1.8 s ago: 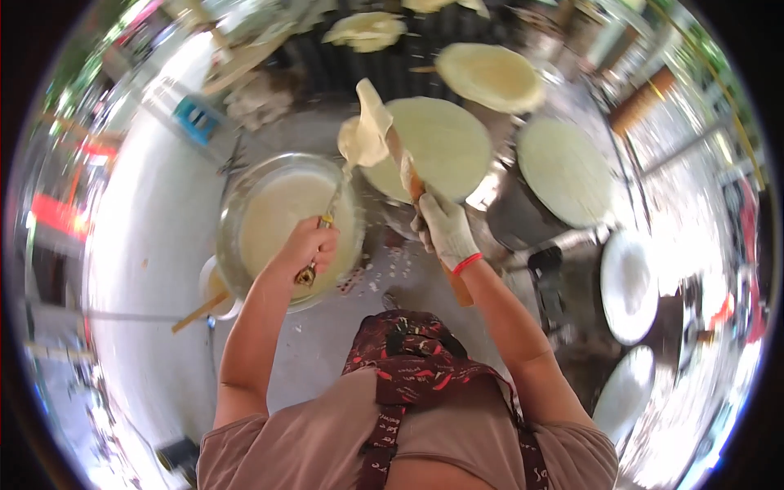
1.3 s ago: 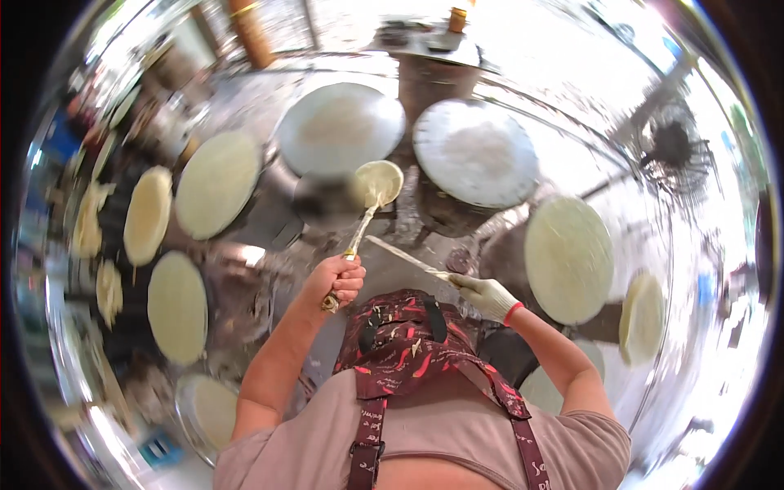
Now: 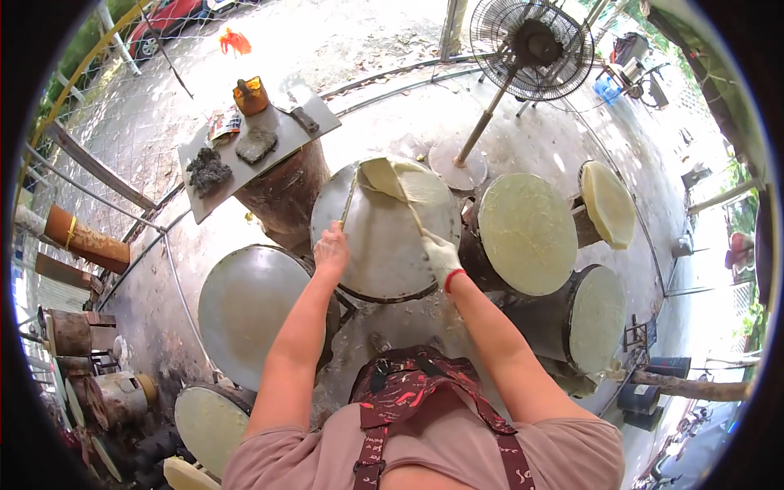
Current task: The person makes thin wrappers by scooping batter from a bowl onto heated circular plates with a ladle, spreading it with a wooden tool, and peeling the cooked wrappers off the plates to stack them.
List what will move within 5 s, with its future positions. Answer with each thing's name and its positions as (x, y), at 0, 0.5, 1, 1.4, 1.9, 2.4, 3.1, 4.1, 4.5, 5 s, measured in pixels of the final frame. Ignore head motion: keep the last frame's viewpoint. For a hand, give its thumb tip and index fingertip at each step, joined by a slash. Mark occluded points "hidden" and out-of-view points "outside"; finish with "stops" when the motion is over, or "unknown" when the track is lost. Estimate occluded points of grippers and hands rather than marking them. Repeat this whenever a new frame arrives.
metal ladle with yellow handle: (350, 198) (334, 205) (324, 253) (302, 277) (324, 297) (387, 324) (370, 329) (274, 432) (321, 426) (387, 380)
long wooden spreader: (418, 220) (426, 224) (389, 218) (392, 231) (412, 228) (420, 188) (452, 258) (400, 303) (434, 291) (439, 264)
left hand: (341, 237)/(336, 226) (302, 264)/(309, 234) (297, 318)/(303, 289) (322, 337)/(310, 322) (357, 344)/(346, 342) (412, 379)/(398, 373) (380, 386)/(369, 376) (317, 461)/(312, 454) (367, 451)/(360, 444) (428, 413)/(419, 406)
right hand: (426, 240)/(422, 236) (424, 233)/(424, 226) (401, 227)/(397, 224) (406, 231)/(399, 232) (430, 221)/(440, 231) (429, 210)/(429, 214) (463, 273)/(453, 267) (399, 316)/(398, 315) (440, 306)/(437, 300) (450, 277)/(445, 271)

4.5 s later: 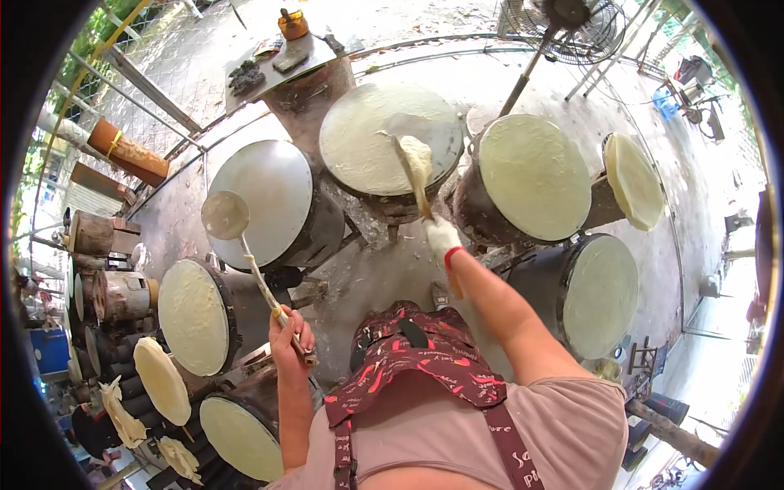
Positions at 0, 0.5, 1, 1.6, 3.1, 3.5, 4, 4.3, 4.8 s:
metal ladle with yellow handle: (256, 272) (325, 232) (317, 225) (349, 228) (345, 193) (249, 177) (245, 183) (232, 191) (210, 210)
long wooden spreader: (424, 206) (432, 179) (436, 150) (434, 161) (406, 195) (355, 177) (295, 186) (281, 193) (281, 181)
left hand: (291, 319)/(288, 311) (360, 288)/(354, 278) (340, 281)/(338, 268) (360, 275)/(360, 268) (352, 219)/(353, 223) (273, 213)/(273, 214) (248, 221)/(243, 214) (233, 232)/(227, 220) (209, 261)/(203, 239)
right hand: (426, 220)/(427, 218) (441, 193)/(439, 188) (439, 159)/(438, 154) (441, 166)/(440, 160) (423, 202)/(417, 195) (364, 188)/(363, 178) (298, 196)/(301, 190) (282, 201)/(288, 197) (277, 191)/(282, 189)

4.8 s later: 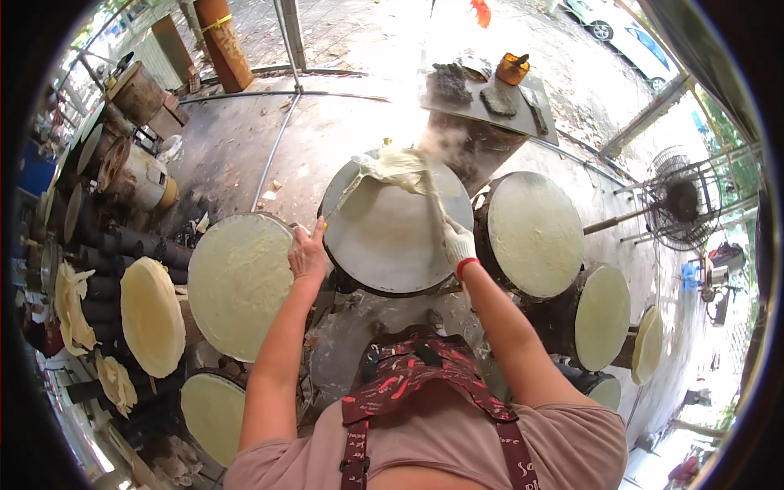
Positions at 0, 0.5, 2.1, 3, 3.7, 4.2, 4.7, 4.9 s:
metal ladle with yellow handle: (347, 192) (330, 234) (331, 368) (283, 418) (297, 424) (367, 396) (395, 371) (387, 366)
long wooden spreader: (442, 218) (404, 215) (416, 220) (395, 303) (426, 303) (452, 288) (462, 299) (468, 220)
left hand: (311, 244)/(320, 217) (300, 292)/(307, 266) (378, 390)/(369, 382) (316, 449)/(312, 439) (328, 456)/(325, 444) (393, 429)/(389, 416) (421, 409)/(417, 396) (413, 406)/(410, 393)
right hand: (436, 226)/(434, 223) (416, 224)/(412, 220) (437, 216)/(436, 221) (394, 317)/(391, 307) (420, 312)/(415, 312) (459, 303)/(454, 298) (480, 314)/(474, 308) (472, 232)/(471, 230)

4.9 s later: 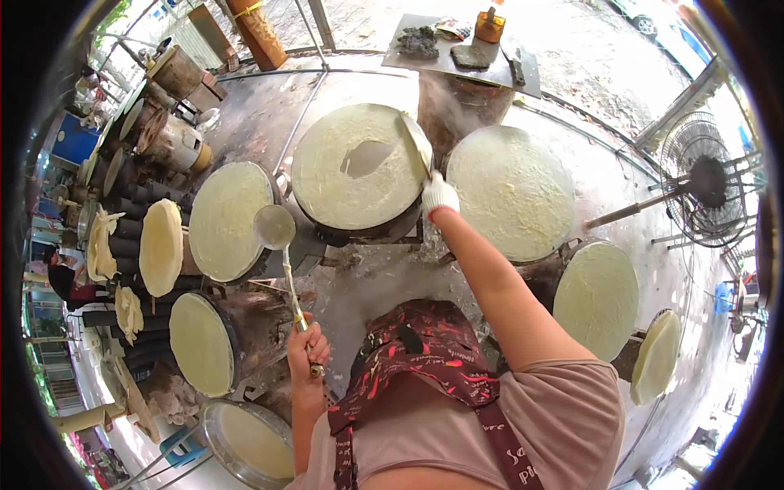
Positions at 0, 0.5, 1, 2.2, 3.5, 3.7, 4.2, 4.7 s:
metal ladle with yellow handle: (290, 281) (283, 279) (307, 276) (305, 236) (218, 447) (212, 437) (196, 394) (196, 389)
long wooden spreader: (426, 169) (404, 192) (401, 186) (412, 196) (194, 303) (170, 279) (267, 171) hidden
thin round wrapper: (201, 344) (201, 344) (201, 344) (201, 344) (204, 349) (182, 337) (242, 223) (226, 229)
left hand: (310, 330)/(310, 315) (294, 324)/(297, 312) (317, 315)/(319, 308) (314, 272)/(319, 269) (227, 450)/(227, 447) (219, 440)/(220, 437) (204, 403)/(204, 397) (205, 397)/(205, 391)
right hand: (428, 180)/(432, 180) (408, 201)/(407, 192) (407, 197)/(407, 189) (418, 210)/(414, 204) (193, 314)/(201, 306) (173, 296)/(178, 292) (265, 181)/(274, 180) (233, 228)/(239, 219)

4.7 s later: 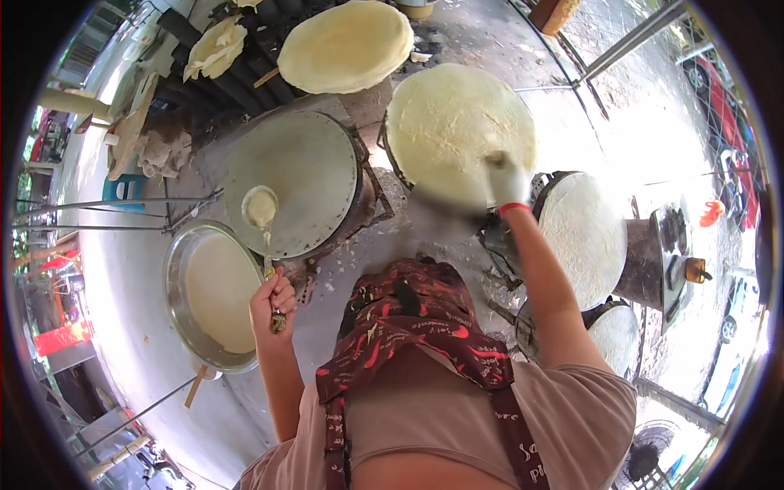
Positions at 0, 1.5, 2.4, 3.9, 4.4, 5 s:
metal ladle with yellow handle: (267, 254) (251, 259) (269, 254) (250, 279) (231, 284) (225, 283)
long wooden spreader: hidden (538, 202) (554, 167) (487, 84) (393, 72) (326, 74)
thin round wrapper: (459, 135) (466, 134) (463, 137) (433, 105) (409, 66) (345, 47)
left hand: (273, 275)/(280, 269) (251, 279)/(260, 272) (265, 279)/(275, 273) (252, 300)/(259, 294) (236, 300)/(243, 294) (235, 301)/(240, 293)
right hand: (487, 160)/(494, 158) (525, 195)/(529, 191) (548, 161)/(545, 164) (462, 80)/(468, 78) outside (330, 70)/(334, 70)

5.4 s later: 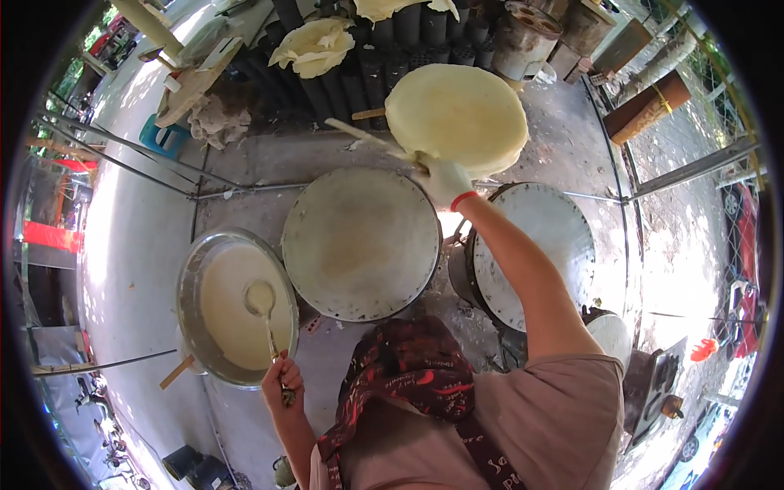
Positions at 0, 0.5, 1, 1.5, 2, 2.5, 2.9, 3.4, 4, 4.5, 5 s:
metal ladle with yellow handle: (271, 337) (239, 357) (257, 332) (123, 321) (198, 378) (354, 399) (523, 344) (552, 260) (541, 210) (527, 207) (479, 215)
long wooden spreader: (408, 157) (283, 318) (275, 327) (166, 318) (276, 350) (400, 359) (514, 357) (549, 325) (556, 283) (558, 288) (540, 263)
left hand: (276, 358)/(284, 350) (249, 368)/(253, 370) (269, 349)/(271, 353) (154, 351)/(151, 351) (229, 406)/(225, 408) (348, 414)/(336, 422) (494, 374)/(485, 374) (523, 275)/(529, 265) (502, 228)/(508, 215) (472, 208)/(497, 199) (427, 250)/(441, 231)
right hand: (417, 173)/(422, 162) (291, 319)/(295, 311) (276, 329)/(286, 332) (173, 328)/(167, 318) (296, 368)/(290, 352) (412, 374)/(411, 352) (519, 383)/(523, 365) (537, 340)/(544, 336) (553, 294)/(554, 287) (558, 289)/(562, 285) (546, 280)/(542, 275)

